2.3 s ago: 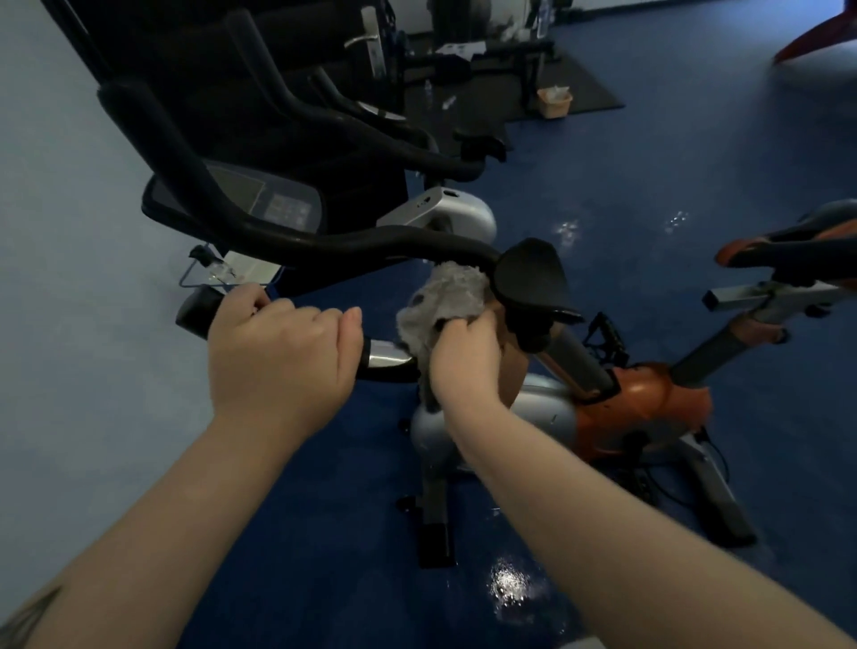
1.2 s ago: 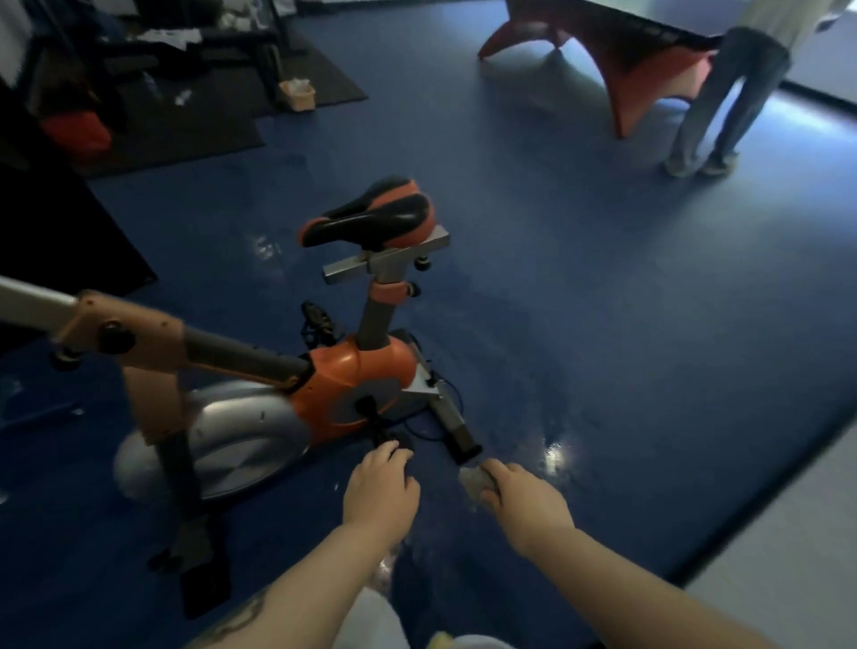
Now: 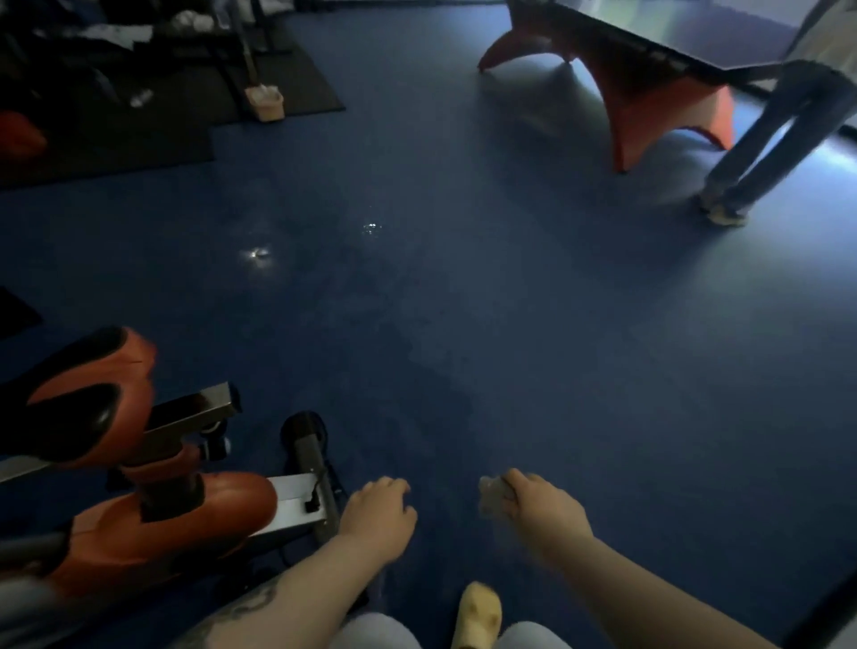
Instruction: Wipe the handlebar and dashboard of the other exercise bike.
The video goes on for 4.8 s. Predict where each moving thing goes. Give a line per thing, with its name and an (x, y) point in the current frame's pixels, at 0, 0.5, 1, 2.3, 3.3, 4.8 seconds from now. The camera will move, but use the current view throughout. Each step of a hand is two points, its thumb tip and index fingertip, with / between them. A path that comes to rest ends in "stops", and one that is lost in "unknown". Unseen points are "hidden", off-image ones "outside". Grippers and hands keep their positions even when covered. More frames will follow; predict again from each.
grey cleaning cloth: (495, 498) (440, 370) (367, 273) (118, 222) outside outside
left hand: (410, 499)/(411, 480) (384, 396)/(381, 396) (324, 301)/(323, 305) (119, 260)/(119, 274) outside outside
right hand: (511, 507)/(504, 486) (455, 370)/(444, 359) (374, 264)/(369, 264) (112, 213)/(115, 220) outside outside

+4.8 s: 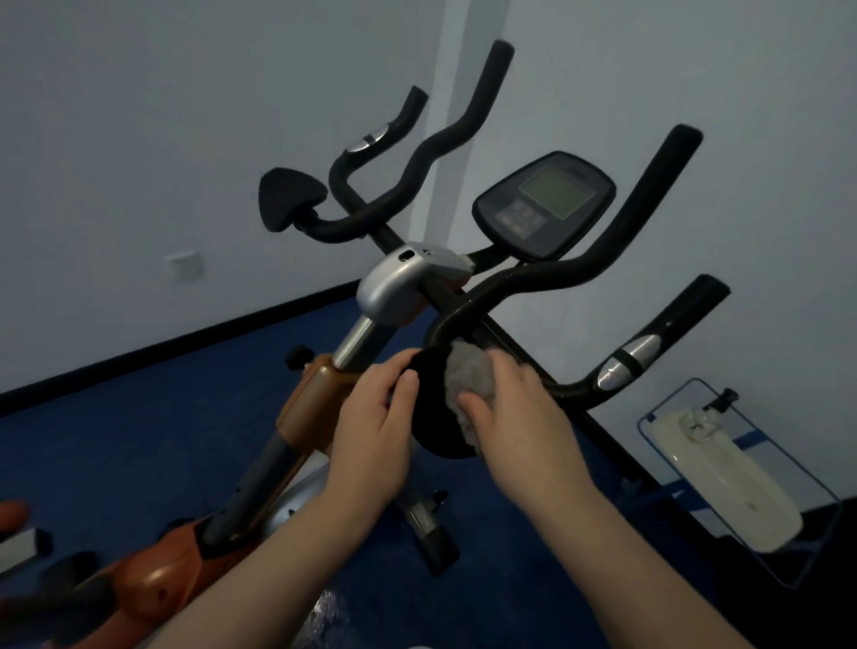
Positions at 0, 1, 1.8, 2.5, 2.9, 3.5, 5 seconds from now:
grey cleaning cloth: (467, 381) (432, 367) (476, 390) (480, 410) (524, 394) (483, 342) (575, 393)
left hand: (415, 370)/(435, 348) (388, 347)/(427, 366) (441, 325)/(458, 340) (442, 330)/(460, 339) (489, 309)/(488, 322) (453, 319)/(454, 329) (562, 347)/(553, 356)
right hand: (457, 386)/(473, 357) (437, 386)/(446, 369) (490, 378)/(505, 367) (510, 403)/(508, 413) (555, 391)/(553, 388) (484, 355)/(497, 349) (596, 363)/(602, 359)

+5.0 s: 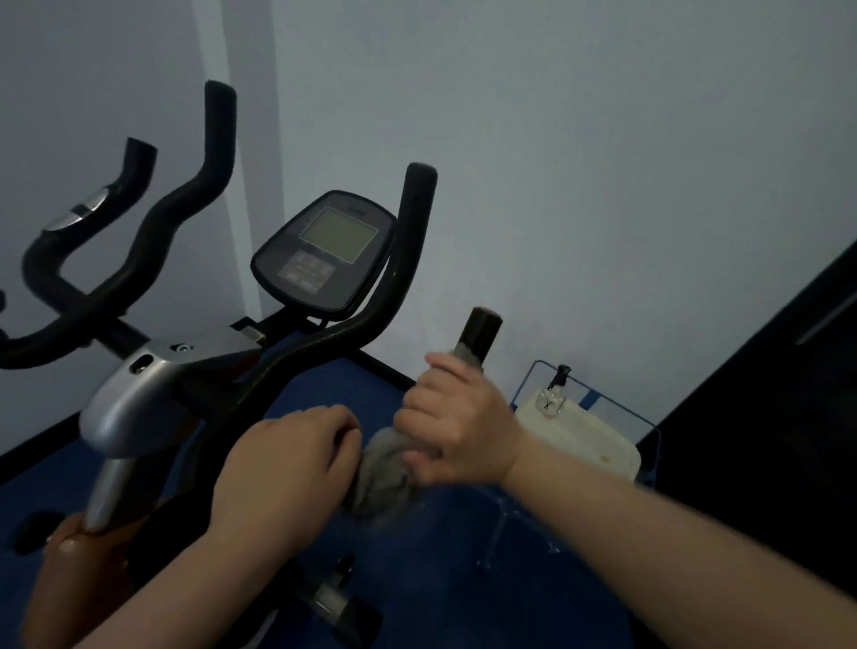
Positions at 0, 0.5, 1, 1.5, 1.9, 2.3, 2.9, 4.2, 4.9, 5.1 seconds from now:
grey cleaning cloth: (388, 471) (445, 292) (483, 317) (419, 419) (427, 434) (324, 498) (297, 448) (226, 364) (175, 417) (150, 460)
left hand: (357, 427)/(353, 437) (350, 422)/(349, 432) (352, 425)/(349, 436) (336, 416)/(345, 416) (221, 461)/(246, 445) (187, 466)/(210, 446) (189, 468)/(213, 451) (178, 457)/(181, 459) (185, 471)/(175, 493) (176, 475)/(164, 504)
right hand: (400, 431)/(412, 417) (467, 296)/(461, 298) (493, 337)/(487, 324) (400, 431)/(431, 373) (305, 476)/(338, 473) (260, 465)/(281, 446) (287, 489)/(305, 449) (202, 329)/(211, 323) (169, 417)/(170, 408) (168, 467)/(155, 453)

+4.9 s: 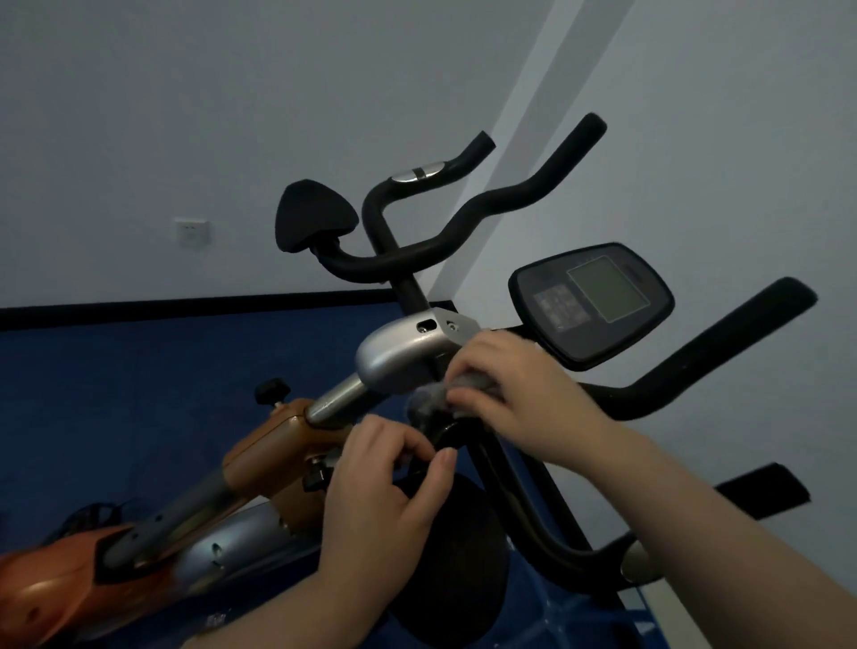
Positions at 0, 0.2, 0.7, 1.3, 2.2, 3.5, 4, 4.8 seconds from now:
grey cleaning cloth: (449, 395) (421, 421) (427, 416) (448, 388) (554, 382) (626, 388) (576, 391) (508, 399)
left hand: (449, 452)/(431, 464) (443, 452)/(425, 470) (440, 451)/(421, 473) (445, 451)/(428, 475) (498, 407)/(510, 401) (512, 373)/(526, 379) (494, 366)/(515, 361) (476, 353)/(501, 357)
right hand: (446, 393)/(447, 384) (434, 437)/(423, 416) (422, 444)/(423, 430) (446, 415)/(460, 406) (533, 399)/(529, 378) (616, 375)/(638, 357) (548, 396)/(573, 362) (494, 430)/(486, 387)

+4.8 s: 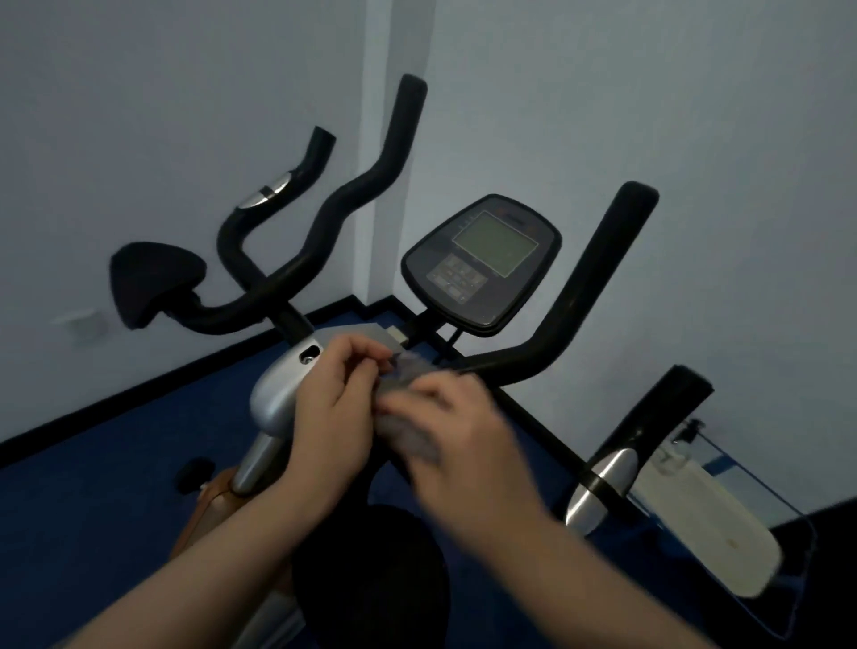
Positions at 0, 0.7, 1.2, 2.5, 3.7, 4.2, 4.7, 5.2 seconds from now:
grey cleaning cloth: (406, 401) (521, 326) (617, 282) (585, 215) (570, 306) (460, 365) (378, 446) (401, 383)
left hand: (369, 363)/(390, 359) (493, 330)/(508, 338) (496, 328)/(485, 354) (494, 345)/(492, 362) (426, 363)/(443, 357) (373, 401)/(385, 381) (312, 472)/(336, 473) (313, 485)/(338, 485)
right hand: (402, 439)/(377, 399) (534, 343)/(508, 312) (613, 268)/(614, 229) (604, 220)/(594, 205) (561, 296)/(566, 274) (437, 374)/(434, 344) (360, 464)/(342, 428) (386, 403)/(366, 391)

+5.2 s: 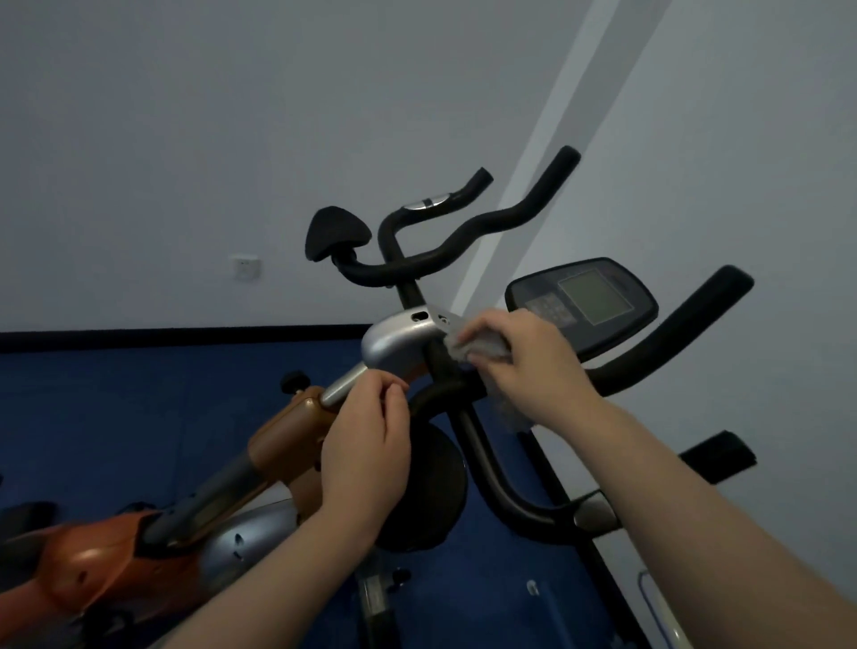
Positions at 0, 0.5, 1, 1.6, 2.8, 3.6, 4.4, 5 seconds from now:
grey cleaning cloth: (482, 352) (446, 348) (376, 313) (424, 339) (565, 308) (522, 300) (562, 340) (536, 328)
left hand: (398, 389)/(413, 400) (406, 390)/(418, 405) (346, 320)/(361, 324) (402, 285)/(419, 297) (486, 298)/(489, 297) (481, 305)/(477, 319) (480, 306)/(482, 315) (478, 305)/(476, 318)
right hand: (465, 363)/(455, 346) (422, 361)/(421, 349) (362, 337)/(347, 325) (440, 304)/(446, 333) (600, 268)/(610, 268) (520, 296)/(552, 270) (575, 329)/(626, 304) (540, 328)/(584, 295)

